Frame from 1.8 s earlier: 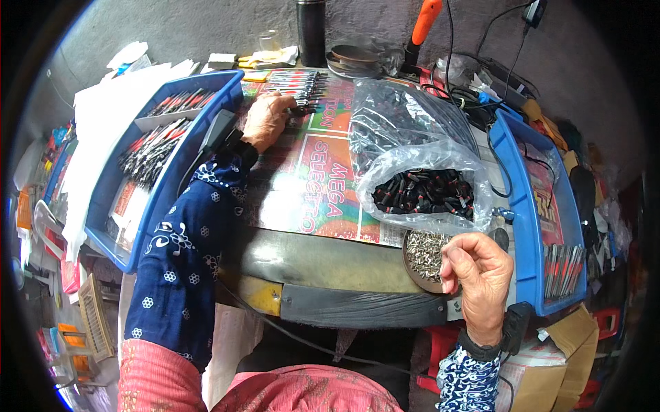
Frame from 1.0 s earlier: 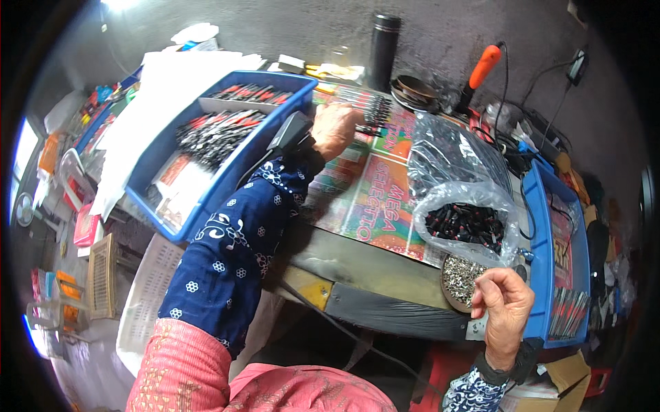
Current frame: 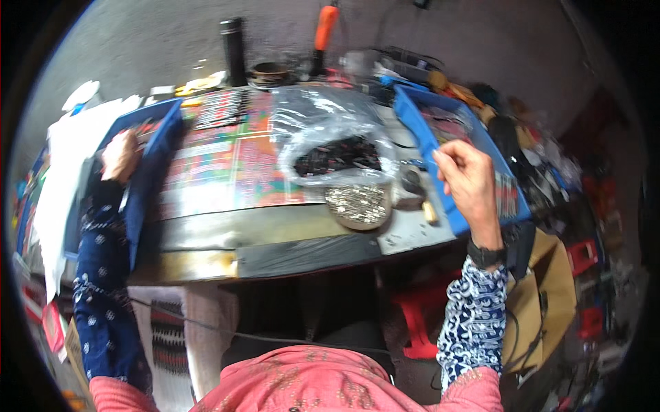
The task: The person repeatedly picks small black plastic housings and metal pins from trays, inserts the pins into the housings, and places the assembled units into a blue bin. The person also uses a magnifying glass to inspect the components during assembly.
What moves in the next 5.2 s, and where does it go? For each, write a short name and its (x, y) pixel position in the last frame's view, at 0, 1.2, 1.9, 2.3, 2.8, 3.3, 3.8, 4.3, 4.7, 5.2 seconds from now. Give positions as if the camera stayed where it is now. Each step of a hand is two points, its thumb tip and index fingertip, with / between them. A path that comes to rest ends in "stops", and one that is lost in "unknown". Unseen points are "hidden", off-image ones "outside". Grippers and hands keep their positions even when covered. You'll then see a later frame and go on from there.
metal compass leg with red stripe: hidden hidden (216, 208) (277, 267) (295, 295) (301, 296) (302, 293) (305, 257) (306, 203) (309, 203)
metal compass leg with red stripe: hidden hidden (455, 168) (337, 270) (305, 295) (309, 295) (311, 294) (316, 257) (317, 205) (321, 204)
left hand: (136, 142)/(134, 144) (122, 135)/(118, 136) (217, 216)/(225, 208) (280, 272)/(282, 253) (295, 284)/(300, 281) (301, 287)/(308, 283) (301, 285)/(310, 281) (306, 251)/(313, 247) (309, 195)/(313, 183) (314, 192)/(316, 185)
right hand: (436, 152)/(435, 158) (483, 179)/(480, 172) (447, 169)/(450, 164) (329, 265)/(318, 239) (301, 303)/(290, 252) (306, 304)/(298, 255) (304, 303)/(296, 254) (307, 270)/(301, 217) (304, 215)/(298, 158) (307, 213)/(303, 160)

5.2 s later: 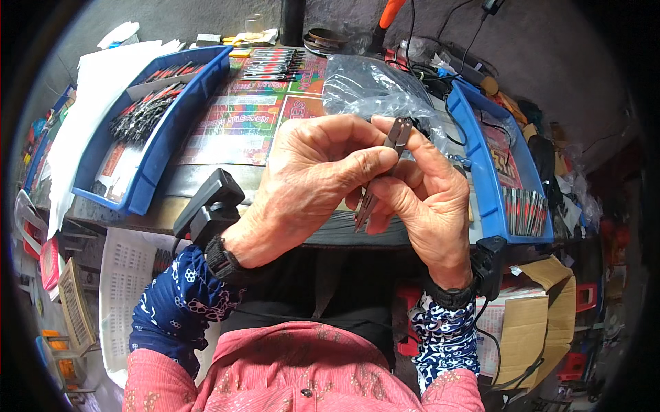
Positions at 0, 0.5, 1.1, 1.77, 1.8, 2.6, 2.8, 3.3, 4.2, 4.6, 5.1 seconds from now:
metal compass leg with red stripe: (381, 168) (381, 172) (382, 180) (395, 195) (396, 196) (429, 187) (446, 148) (477, 134) (476, 136) (472, 138) (459, 150)
metal compass leg with red stripe: (388, 173) (387, 177) (387, 187) (399, 201) (401, 202) (443, 205) (455, 175) (486, 143) (484, 142) (481, 145) (468, 151)
small hammer with wooden handle: (467, 196) (467, 196) (467, 196) (467, 196) (467, 196) (467, 196) (467, 196) (462, 181) stops
left hand: (390, 157)/(389, 151) (393, 164)/(392, 160) (392, 172)/(392, 171) (410, 188)/(405, 189) (411, 188)/(407, 189) (451, 202)/(443, 206) (469, 168)/(458, 170) (485, 152)/(478, 151) (481, 152)/(477, 149) (477, 154)/(474, 151) (459, 166)/(455, 161)
right hand: (371, 179)/(377, 123) (371, 185)/(377, 128) (371, 193)/(378, 136) (389, 204)/(393, 150) (390, 205)/(395, 151) (445, 213)/(446, 181) (468, 200)/(479, 187) (453, 208)/(466, 192) (453, 209)/(467, 191) (454, 208)/(466, 192) (465, 201)/(469, 199)

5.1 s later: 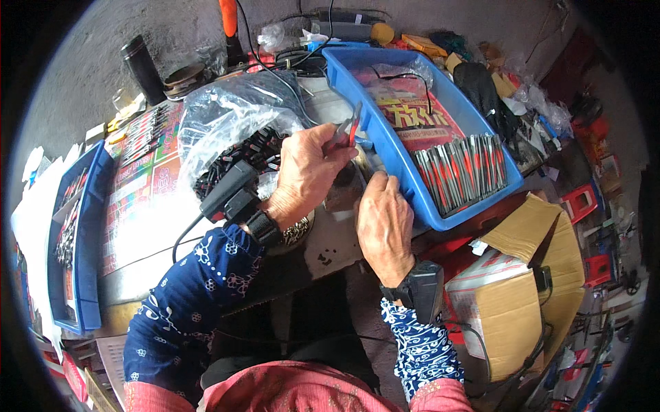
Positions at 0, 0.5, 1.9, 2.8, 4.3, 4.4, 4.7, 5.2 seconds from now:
metal compass leg with red stripe: (339, 134) (346, 133) (347, 137) (288, 130) (203, 309) (202, 311) (208, 318) (207, 318)
metal compass leg with red stripe: (353, 130) (358, 133) (359, 134) (309, 120) (239, 304) (238, 304) (230, 314) (221, 318)
small hammer with wooden handle: (366, 173) (411, 121) (413, 116) (370, 163) (354, 201) stops
left hand: (348, 153)/(340, 150) (354, 153)/(336, 153) (356, 149)/(340, 150) (319, 148)/(317, 144) (205, 302)/(214, 291) (203, 304)/(212, 293) (207, 313)/(214, 302) (206, 315)/(211, 305)
right hand: (374, 191)/(379, 186) (434, 163)/(433, 147) (440, 142)/(438, 130) (379, 186)/(387, 170) (235, 312)/(222, 274) (234, 316)/(219, 273) (228, 322)/(214, 276) (220, 323)/(203, 276)

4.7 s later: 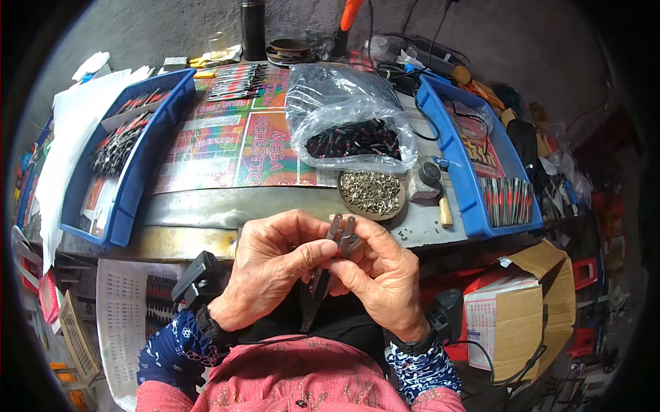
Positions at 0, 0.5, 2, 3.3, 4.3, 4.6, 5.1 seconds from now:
metal compass leg with red stripe: (325, 250) (324, 250) (340, 162) (306, 276) (299, 222) (294, 218) (287, 216)
metal compass leg with red stripe: (339, 253) (332, 255) (351, 167) (311, 281) (302, 228) (296, 224) (289, 221)
left hand: (332, 242)/(335, 236) (329, 245)/(331, 238) (353, 144)/(349, 140) (324, 263)/(324, 260) (314, 231)/(307, 215) (303, 231)/(300, 213) (293, 227)/(293, 210)
right hand: (332, 262)/(338, 215) (324, 261)/(331, 211) (341, 169)/(341, 114) (335, 248)/(327, 232) (335, 201)/(333, 195) (347, 150)/(347, 139) (345, 142)/(341, 131)

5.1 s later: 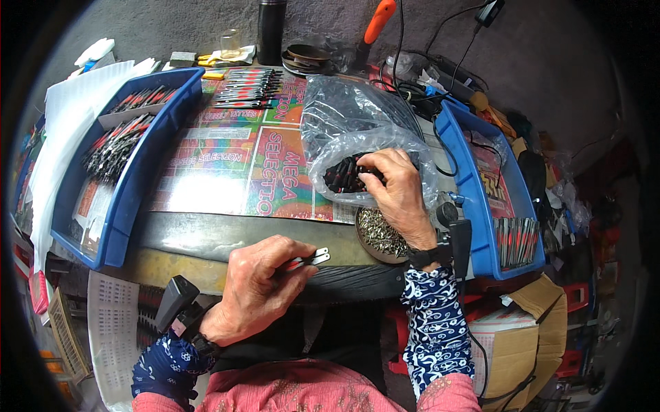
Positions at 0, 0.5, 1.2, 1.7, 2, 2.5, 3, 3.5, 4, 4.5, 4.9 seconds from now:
metal compass leg with red stripe: (303, 259) (315, 290) (313, 324) (311, 333) (314, 338) (310, 342) (309, 341) (309, 341) (308, 341) (294, 320) (294, 315)
metal compass leg with red stripe: (305, 264) (317, 297) (315, 330) (314, 338) (320, 341) (314, 343) (313, 343) (312, 343) (310, 343) (296, 323) (296, 318)
small black plastic housing: (365, 170) (392, 264) (357, 318) (348, 326) (342, 334) (333, 339) (324, 352) (321, 353) (326, 339) (315, 316) (314, 311)
left hand: (309, 270)/(310, 253) (318, 304)/(320, 287) (318, 334)/(326, 319) (318, 344)/(328, 326) (316, 346)/(325, 331) (319, 350)/(322, 336) (313, 360)/(315, 347) (313, 360)/(316, 348) (313, 344)/(316, 332) (303, 327)/(303, 312) (302, 322)/(303, 307)
right hand: (366, 173)/(362, 161) (402, 260)/(382, 244) (353, 330)/(352, 309) (347, 334)/(344, 314) (345, 338)/(342, 320) (336, 344)/(332, 330) (328, 357)/(328, 344) (326, 355)/(323, 343) (345, 340)/(348, 320) (389, 262)/(396, 248) (383, 262)/(386, 246)

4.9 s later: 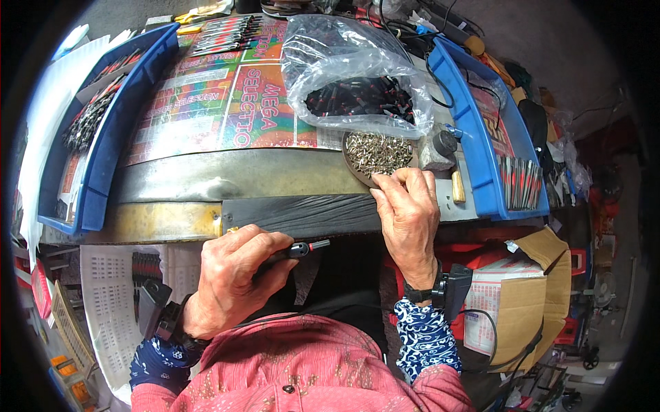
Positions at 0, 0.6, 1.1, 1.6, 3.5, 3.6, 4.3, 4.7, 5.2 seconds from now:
small black plastic housing: (299, 249) (303, 259) (306, 273) (303, 276) (291, 245) (290, 243) (293, 248) (295, 259) (295, 263)
tiny metal pin: hidden (355, 207) (313, 267) (304, 272) hidden hidden hidden hidden hidden
tiny metal pin: hidden hidden hidden hidden hidden hidden (367, 188) (303, 256) (303, 259)
left hand: (287, 264)/(286, 244) (290, 272)/(289, 254) (298, 288)/(297, 267) (298, 288)/(294, 268) (281, 257)/(279, 240) (279, 256)/(277, 239) (281, 263)/(274, 250) (289, 273)/(280, 258) (291, 279)/(283, 261)
right hand: (377, 194)/(379, 175) (364, 206)/(367, 204) (318, 269)/(323, 262) (316, 270)/(316, 267) (371, 189)/(376, 171) (369, 189)/(375, 171) (372, 190)/(376, 190) (311, 256)/(314, 252) (312, 258)/(315, 256)

